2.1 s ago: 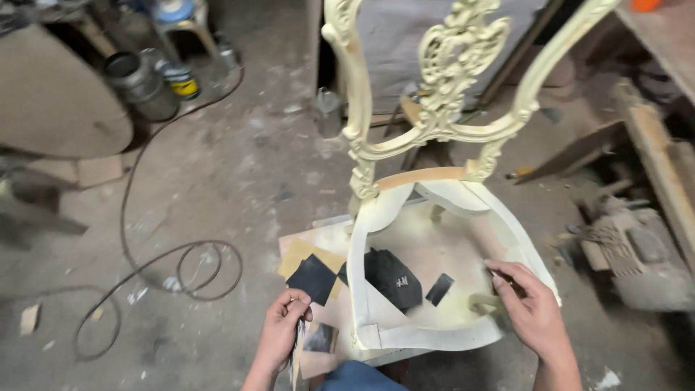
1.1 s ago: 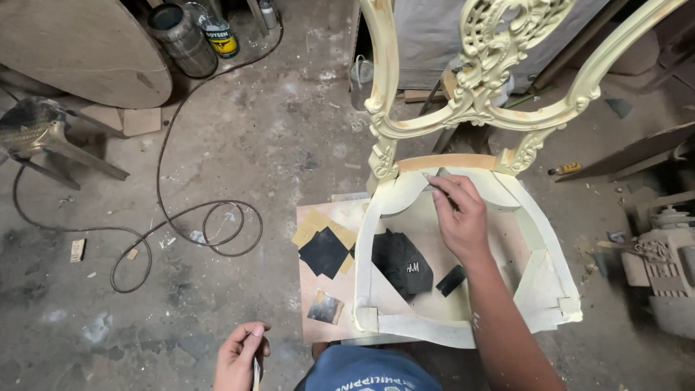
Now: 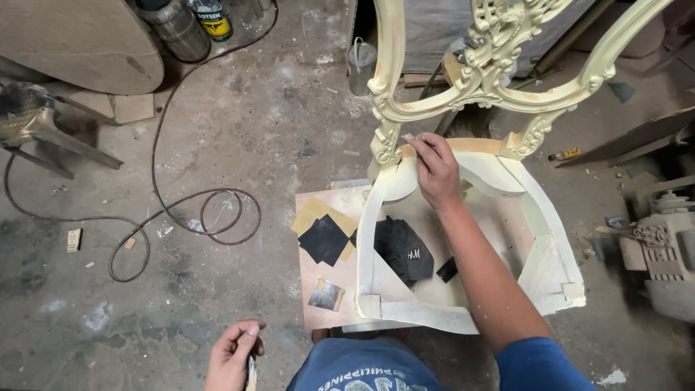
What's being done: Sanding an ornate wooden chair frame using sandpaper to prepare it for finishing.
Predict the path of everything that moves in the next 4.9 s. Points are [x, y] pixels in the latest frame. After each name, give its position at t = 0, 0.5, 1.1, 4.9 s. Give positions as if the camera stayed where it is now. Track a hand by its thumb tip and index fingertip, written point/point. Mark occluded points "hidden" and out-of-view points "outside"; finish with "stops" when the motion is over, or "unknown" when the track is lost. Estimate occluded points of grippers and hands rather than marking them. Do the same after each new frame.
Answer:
small thin putty applicator: [412, 141] [405, 137] [404, 134] [491, 123]
right hand: [424, 150]/[410, 138] [417, 144]/[407, 134] [415, 143]/[405, 136] [483, 115]/[486, 113]

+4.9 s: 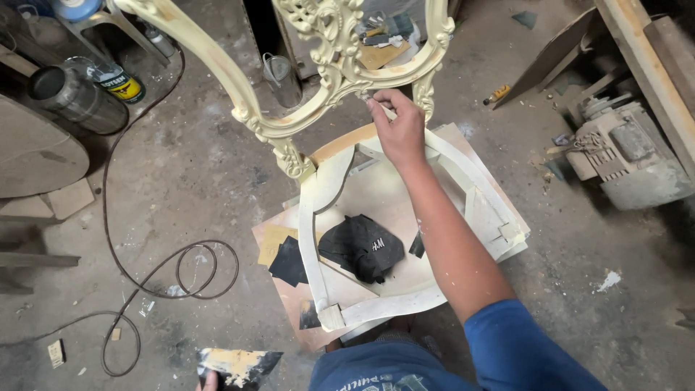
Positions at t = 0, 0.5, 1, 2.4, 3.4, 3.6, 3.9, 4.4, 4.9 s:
wide putty-smeared scraper: hidden [301, 352] [317, 357] [316, 353] stops
small thin putty applicator: [380, 106] [383, 111] [377, 104] [382, 113] [442, 91] [436, 87] [438, 92] [440, 97] [442, 86]
right hand: [370, 102]/[372, 99] [373, 108]/[372, 106] [387, 113]/[367, 102] [391, 125]/[373, 108] [447, 96]/[440, 87] [442, 93]/[435, 84] [447, 101]/[438, 90] [441, 103]/[430, 89] [453, 99]/[437, 83]

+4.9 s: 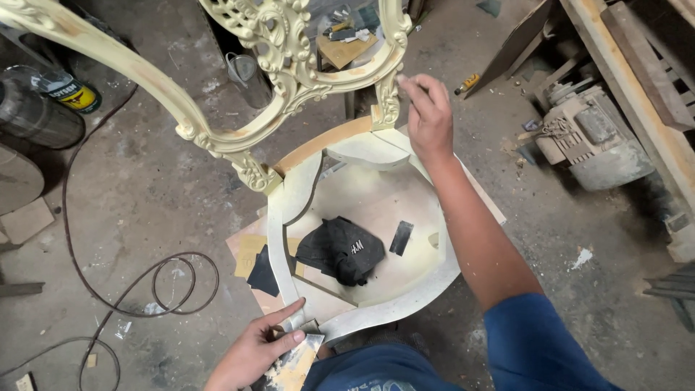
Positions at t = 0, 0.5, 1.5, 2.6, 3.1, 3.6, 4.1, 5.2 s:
small thin putty applicator: [405, 83] [415, 105] [420, 121] [398, 123] stops
right hand: [417, 95]/[399, 80] [428, 114]/[411, 103] [432, 131]/[417, 122] [401, 131]/[388, 122] stops

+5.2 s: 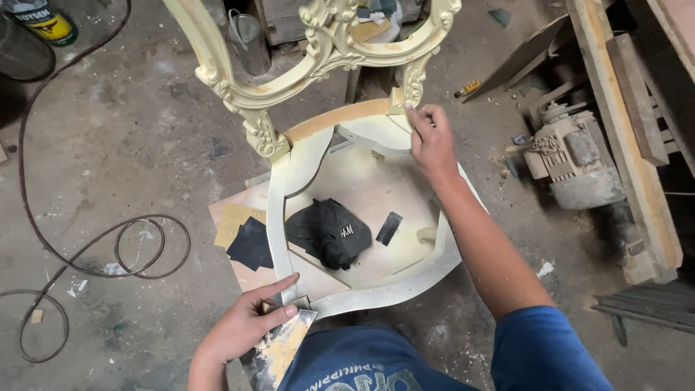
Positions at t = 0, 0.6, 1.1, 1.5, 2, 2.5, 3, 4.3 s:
small thin putty applicator: [416, 111] [422, 91] [425, 74] [423, 68] [421, 72] [420, 76] hidden hidden
left hand: [296, 308]/[301, 277] [297, 308]/[302, 277] [296, 307]/[302, 276] [296, 308]/[301, 277] [296, 307]/[302, 277] [296, 307]/[302, 274] [298, 308]/[297, 276] [273, 310]/[263, 267]
right hand: [419, 121]/[407, 107] [433, 103]/[417, 86] [437, 85]/[420, 74] [440, 74]/[418, 66] [427, 84]/[419, 71] [418, 86]/[419, 74] [408, 128]/[396, 120] [329, 173]/[323, 162]

